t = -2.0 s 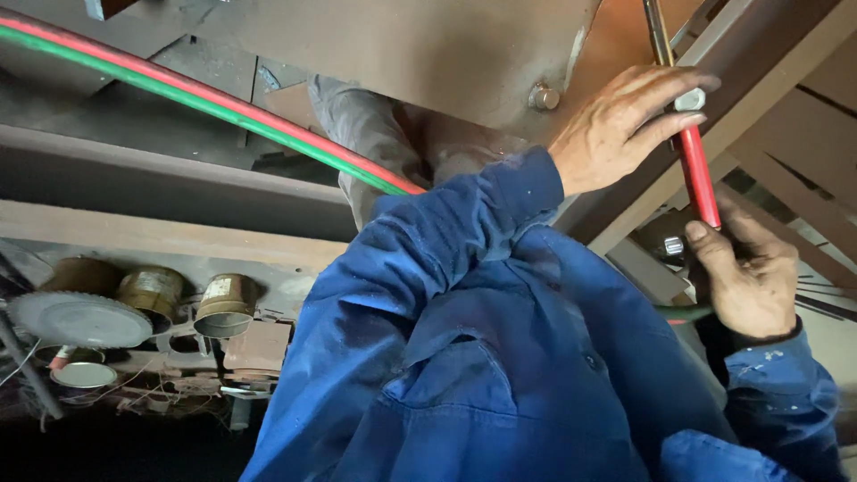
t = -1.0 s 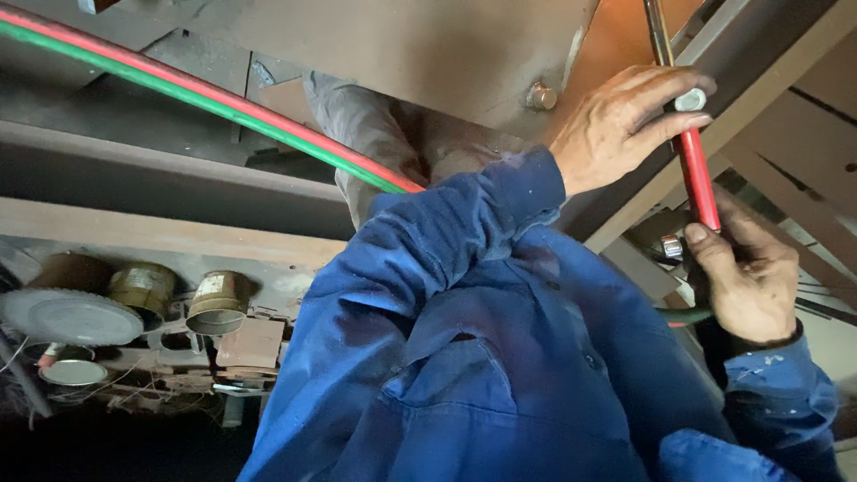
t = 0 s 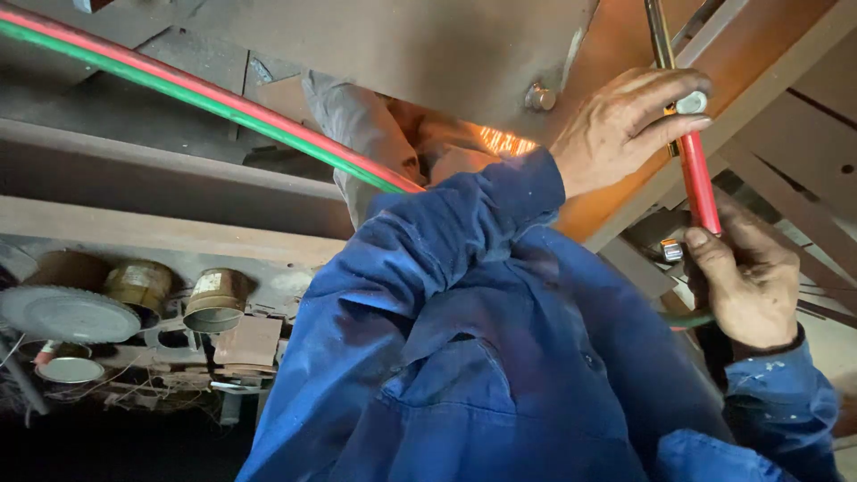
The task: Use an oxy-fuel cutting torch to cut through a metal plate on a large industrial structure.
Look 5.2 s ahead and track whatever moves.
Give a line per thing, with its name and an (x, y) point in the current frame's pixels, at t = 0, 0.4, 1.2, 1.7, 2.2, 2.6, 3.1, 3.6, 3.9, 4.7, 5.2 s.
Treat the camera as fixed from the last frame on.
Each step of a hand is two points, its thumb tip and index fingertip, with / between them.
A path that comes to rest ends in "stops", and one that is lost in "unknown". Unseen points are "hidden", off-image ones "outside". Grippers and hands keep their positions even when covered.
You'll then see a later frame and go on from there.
right hand: (691, 235)/(699, 201) (695, 237)/(704, 201) (702, 235)/(696, 222) (699, 239)/(697, 207) (696, 239)/(695, 214) (695, 241)/(701, 205) (695, 240)/(698, 208) (698, 242)/(704, 209) (700, 240)/(700, 212) (705, 241)/(708, 207) (705, 241)/(699, 224)

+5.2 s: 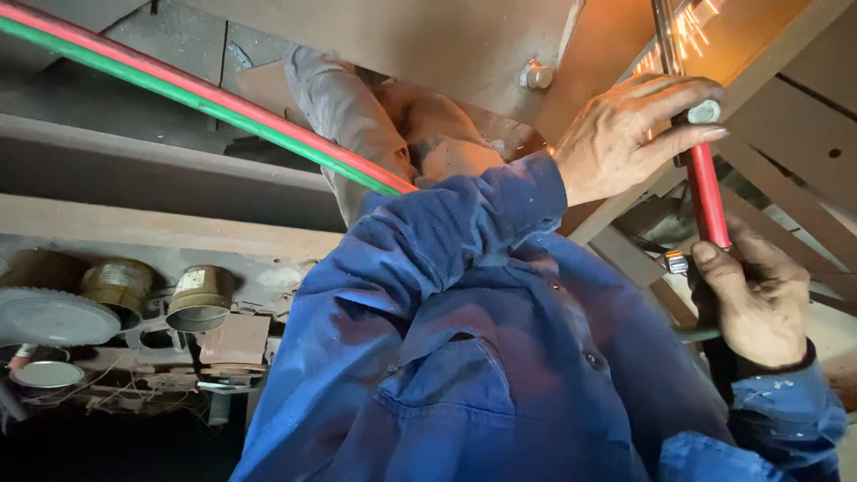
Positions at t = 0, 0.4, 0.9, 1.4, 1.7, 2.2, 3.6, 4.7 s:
left hand: (709, 140)/(711, 98) (708, 141)/(710, 100) (705, 145)/(709, 98) (706, 144)/(711, 98) (709, 144)/(713, 98) (706, 142)/(708, 94) (699, 147)/(703, 106) (704, 156)/(707, 115)
right hand: (701, 248)/(695, 231) (701, 251)/(702, 218) (696, 251)/(705, 213) (698, 253)/(709, 211) (698, 253)/(708, 211) (697, 250)/(704, 213) (692, 255)/(697, 215) (694, 264)/(701, 226)

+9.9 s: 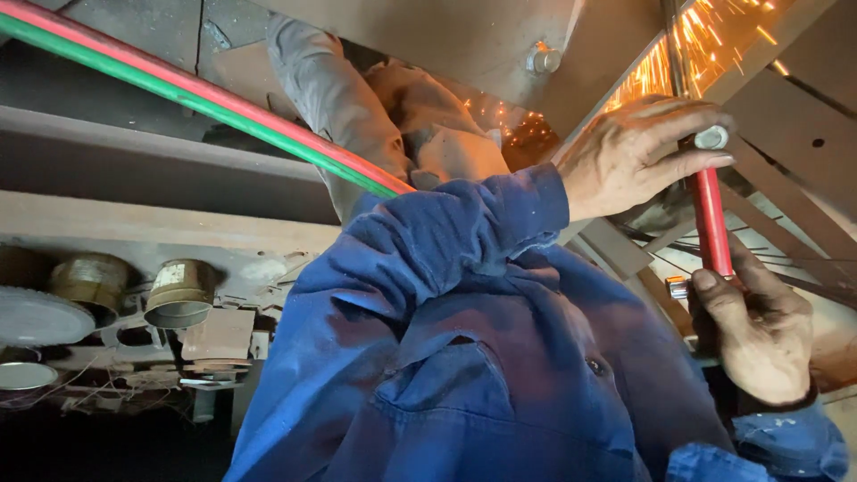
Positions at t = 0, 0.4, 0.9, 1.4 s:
oxy-fuel cutting torch with red handle: (706, 181) (705, 180) (713, 178) (713, 164)
left hand: (713, 165)/(723, 119) (711, 163)/(722, 118) (719, 161)/(728, 121) (712, 148)/(718, 102)
right hand: (701, 278)/(714, 234) (702, 278)/(712, 236) (712, 280)/(708, 271) (726, 274)/(736, 224)

